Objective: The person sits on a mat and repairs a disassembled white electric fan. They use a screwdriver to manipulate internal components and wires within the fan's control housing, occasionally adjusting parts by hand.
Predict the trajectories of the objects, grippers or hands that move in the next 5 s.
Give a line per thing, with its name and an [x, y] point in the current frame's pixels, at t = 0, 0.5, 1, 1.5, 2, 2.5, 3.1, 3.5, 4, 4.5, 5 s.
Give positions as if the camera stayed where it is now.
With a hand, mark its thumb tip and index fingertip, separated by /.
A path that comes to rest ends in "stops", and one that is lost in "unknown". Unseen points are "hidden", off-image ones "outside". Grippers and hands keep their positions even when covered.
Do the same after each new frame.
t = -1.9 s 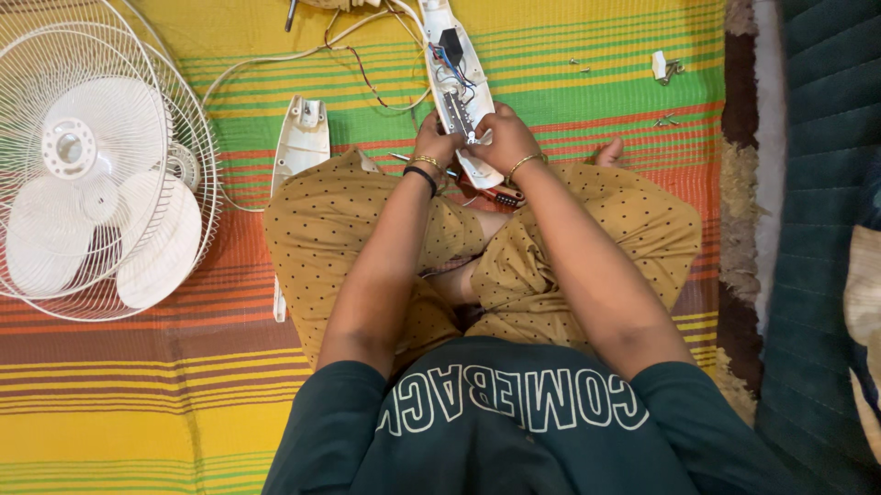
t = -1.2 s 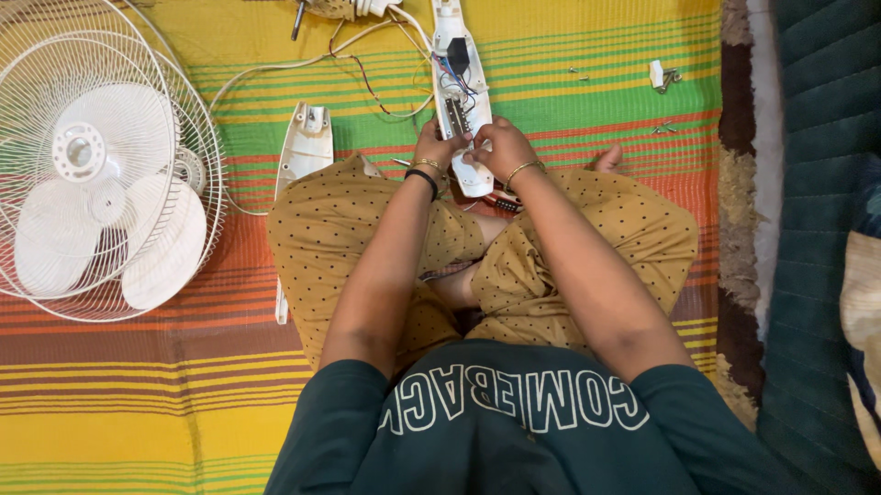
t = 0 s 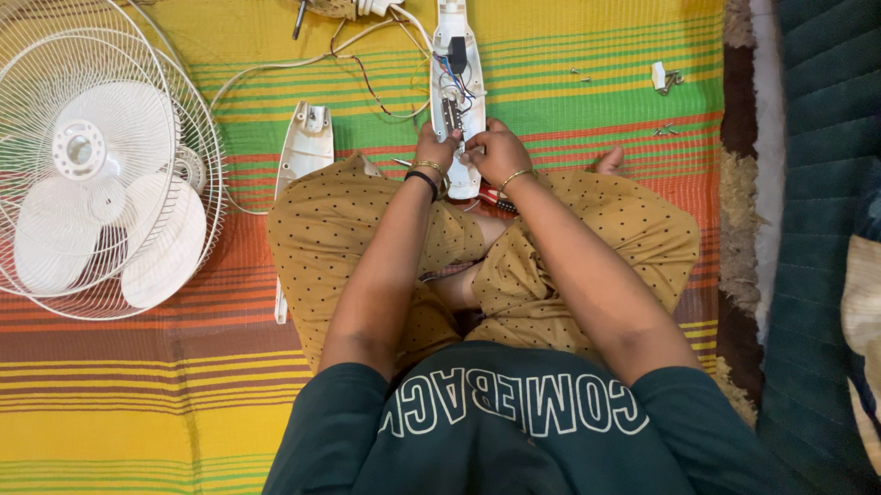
white fan control housing: [457, 99] [454, 100] [453, 98] [455, 96] [457, 97] [459, 97] [466, 93] [471, 94] [475, 93] stops
left hand: [457, 130]/[447, 126] [447, 125]/[443, 123] [448, 128]/[442, 124] [456, 130]/[443, 122] [457, 133]/[442, 120] [458, 135]/[444, 121] [466, 132]/[454, 118] [472, 130]/[459, 115] stops
right hand: [468, 156]/[469, 148] [465, 157]/[465, 146] [460, 156]/[468, 147] [464, 151]/[468, 144] [466, 155]/[467, 146] [470, 157]/[471, 147] [589, 82]/[596, 78] [585, 60]/[591, 57] [484, 139]/[483, 132] [481, 146]/[481, 140] [484, 148]/[483, 140]

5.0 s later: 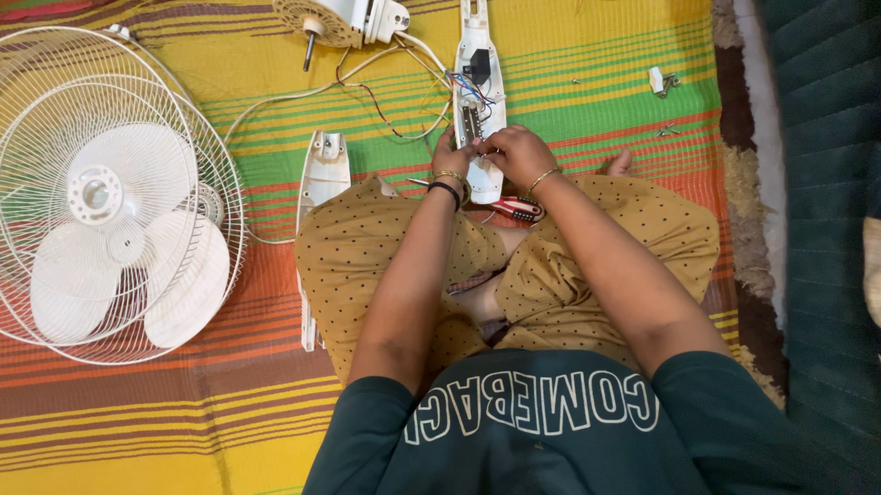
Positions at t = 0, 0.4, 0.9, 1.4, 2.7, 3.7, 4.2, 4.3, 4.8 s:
red and white screwdriver: [502, 206] [502, 206] [502, 206] [502, 206] [502, 206] [502, 206] [501, 188] [509, 175] [572, 90]
left hand: [479, 141]/[457, 124] [479, 141]/[457, 125] [480, 142]/[456, 125] [478, 141]/[457, 126] [470, 145]/[455, 129] [468, 135]/[465, 132] [459, 140]/[457, 124] [460, 143]/[452, 121] [473, 153]/[453, 125]
right hand: [487, 160]/[486, 151] [483, 155]/[483, 152] [485, 160]/[487, 154] [486, 159]/[487, 152] [482, 156]/[481, 148] [493, 172]/[505, 161] [529, 203]/[531, 186] [545, 185]/[543, 156] [596, 68]/[623, 21]

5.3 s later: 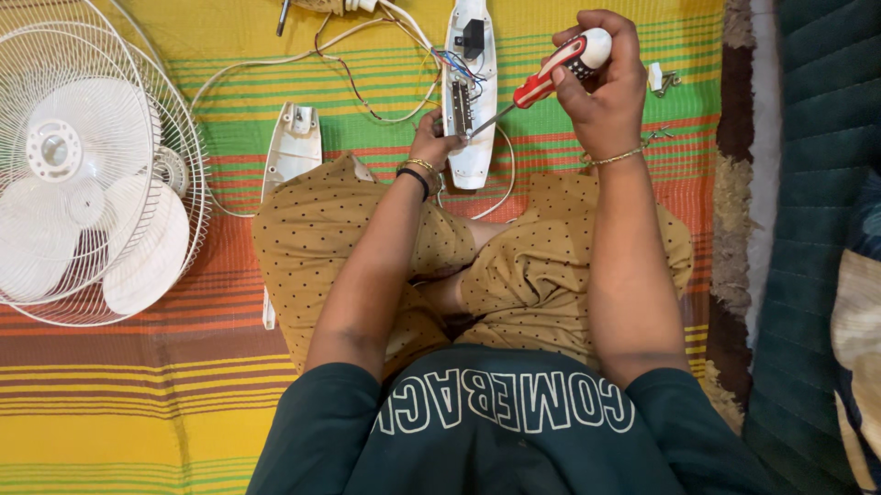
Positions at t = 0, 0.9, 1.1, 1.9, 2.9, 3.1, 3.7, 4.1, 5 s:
red and white screwdriver: [540, 87] [511, 111] [512, 117] [504, 128] [491, 132] [492, 137] [490, 129] [506, 117] [497, 135]
right hand: [556, 69]/[585, 23] [519, 109]/[553, 70] [518, 90]/[572, 86] [520, 133]/[529, 80] [496, 117]/[538, 71] [507, 131]/[504, 89] [515, 136]/[517, 90] [504, 96]/[565, 70] [506, 138]/[543, 62]

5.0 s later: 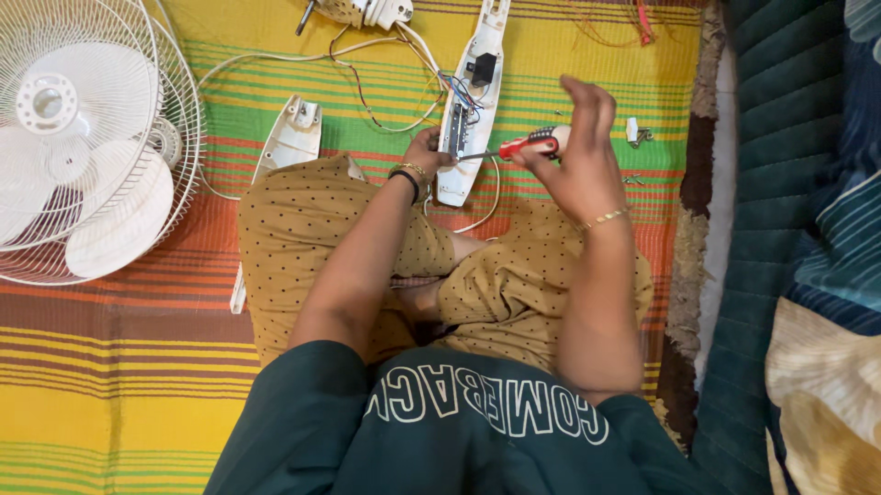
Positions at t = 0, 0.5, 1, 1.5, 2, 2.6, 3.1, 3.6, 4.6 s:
red and white screwdriver: [513, 148] [512, 153] [504, 148] [510, 142] [499, 146] [491, 155] [497, 152] [498, 149] [500, 141]
left hand: [453, 160]/[444, 129] [453, 163]/[445, 130] [452, 162]/[443, 129] [451, 160]/[440, 128] [450, 163]/[433, 137] [458, 185]/[425, 130] [464, 177]/[425, 132] [479, 184]/[425, 131] [479, 185]/[426, 131]
right hand: [519, 153]/[562, 91] [529, 121]/[561, 131] [528, 149]/[540, 124] [524, 149]/[550, 98] [500, 123]/[551, 130] [498, 138]/[544, 140] [516, 161]/[530, 129] [510, 164]/[527, 118] [499, 142]/[545, 127]

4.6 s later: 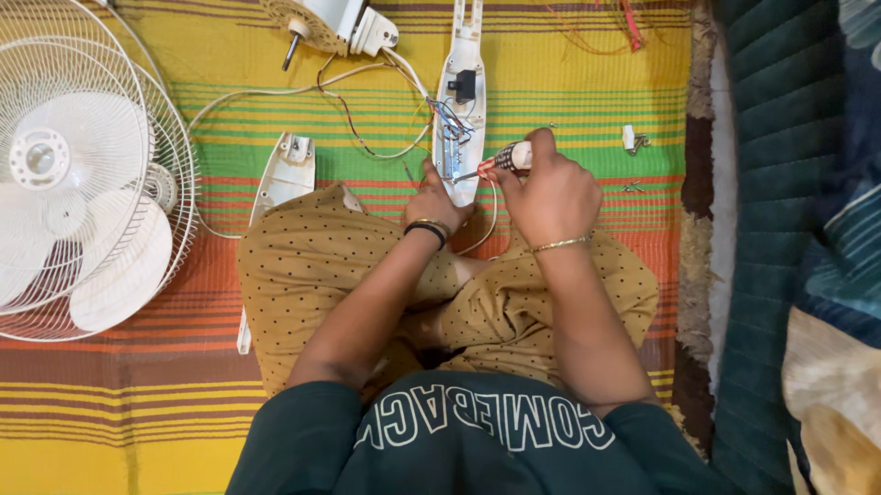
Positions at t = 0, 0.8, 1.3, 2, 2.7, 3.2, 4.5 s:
white fan control housing: [460, 117] [459, 113] [458, 115] [456, 129] [472, 177] [469, 165] [457, 179]
red and white screwdriver: [490, 168] [506, 182] [497, 191] [556, 198] [530, 192] [502, 128] [502, 128]
left hand: [476, 206]/[420, 157] [478, 204]/[421, 154] [480, 204]/[420, 155] [477, 218]/[418, 167] [477, 244]/[452, 241] [426, 156]/[418, 144] [414, 126]/[411, 113]
right hand: [489, 169]/[533, 152] [495, 156]/[533, 159] [504, 188]/[502, 159] [608, 124]/[606, 150] [526, 194]/[551, 187] [469, 172]/[483, 144] [445, 204]/[461, 133]

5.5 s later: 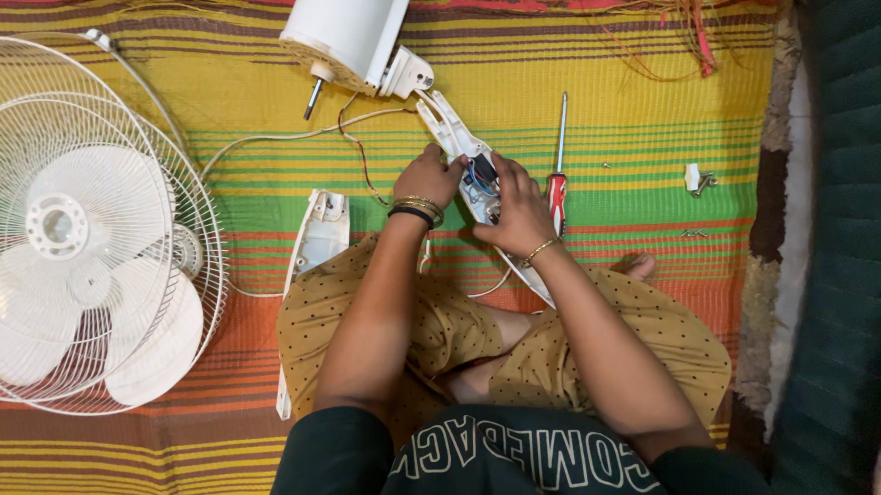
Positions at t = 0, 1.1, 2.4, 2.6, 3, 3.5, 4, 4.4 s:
white fan control housing: [487, 201] [491, 199] [487, 198] [489, 197] [492, 195] [492, 200] [500, 196] [502, 186]
left hand: [465, 158]/[440, 163] [480, 213]/[474, 206] [481, 217]/[472, 213] [488, 228]/[474, 226] [489, 223]/[484, 217] [479, 212]/[476, 222] [488, 198]/[491, 190] [499, 180]/[491, 192]
right hand: [478, 230]/[499, 153] [507, 209]/[508, 208] [491, 224]/[501, 213] [483, 222]/[504, 213] [485, 221]/[508, 209] [503, 222]/[504, 214] [508, 228]/[510, 206] [507, 223]/[515, 201]

